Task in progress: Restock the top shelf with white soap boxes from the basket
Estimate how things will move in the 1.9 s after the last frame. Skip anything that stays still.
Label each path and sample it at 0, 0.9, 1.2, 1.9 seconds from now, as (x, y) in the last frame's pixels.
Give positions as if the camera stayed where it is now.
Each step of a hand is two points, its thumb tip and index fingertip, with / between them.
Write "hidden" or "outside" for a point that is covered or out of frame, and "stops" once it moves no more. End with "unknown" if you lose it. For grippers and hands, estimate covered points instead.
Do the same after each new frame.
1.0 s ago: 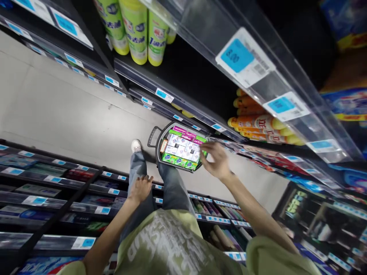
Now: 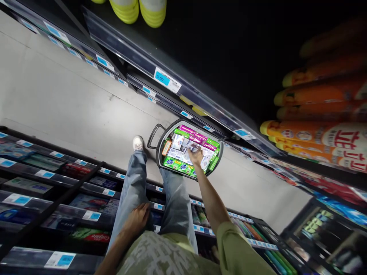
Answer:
white soap box: (193, 148) (188, 155) (186, 154) (205, 176)
left hand: (148, 211)/(153, 207) (146, 208)/(151, 206) (149, 200)/(154, 196) (169, 155)/(174, 150)
right hand: (189, 149)/(197, 145) (184, 157)/(191, 151) (178, 159)/(177, 149) (196, 175)/(206, 169)

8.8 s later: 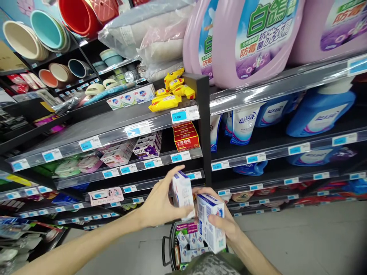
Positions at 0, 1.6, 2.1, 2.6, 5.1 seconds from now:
white soap box: (183, 193) (141, 94) (142, 94) (168, 85) hidden
white soap box: (212, 223) hidden hidden (212, 193) (141, 96)
left hand: (189, 206)/(183, 167) (134, 103)/(134, 93) (139, 101)/(141, 94) (178, 137)/(188, 128) (135, 97)/(137, 91)

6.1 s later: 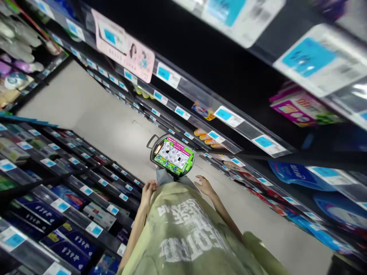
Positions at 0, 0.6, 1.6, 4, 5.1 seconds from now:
green laundry soap pack with blue logo: (161, 160) (161, 160) (161, 160) (133, 176) (153, 213)
green laundry soap pack with blue logo: (174, 169) (174, 169) (171, 166) (150, 187) (173, 236)
left hand: (159, 183)/(163, 184) (157, 165)/(162, 161) (165, 161)/(168, 160) (123, 169)/(137, 164) (151, 214)/(155, 191)
right hand: (196, 183)/(195, 178) (179, 181)/(184, 174) (175, 172)/(176, 165) (155, 174)/(149, 171) (182, 229)/(170, 201)

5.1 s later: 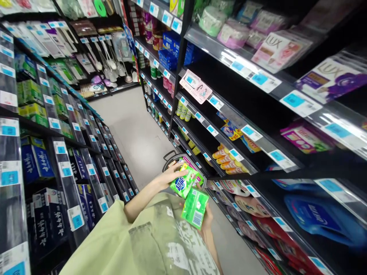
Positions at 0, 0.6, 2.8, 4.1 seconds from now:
green laundry soap pack with blue logo: (183, 181) (178, 168) (148, 137) (135, 121)
green laundry soap pack with blue logo: (194, 208) (184, 191) (153, 121) (148, 101)
left hand: (189, 171)/(190, 164) (173, 160)/(182, 166) (149, 129)/(154, 132) (134, 113)/(146, 119)
right hand: (206, 201)/(194, 184) (195, 184)/(182, 183) (154, 131)/(150, 119) (146, 108)/(152, 95)

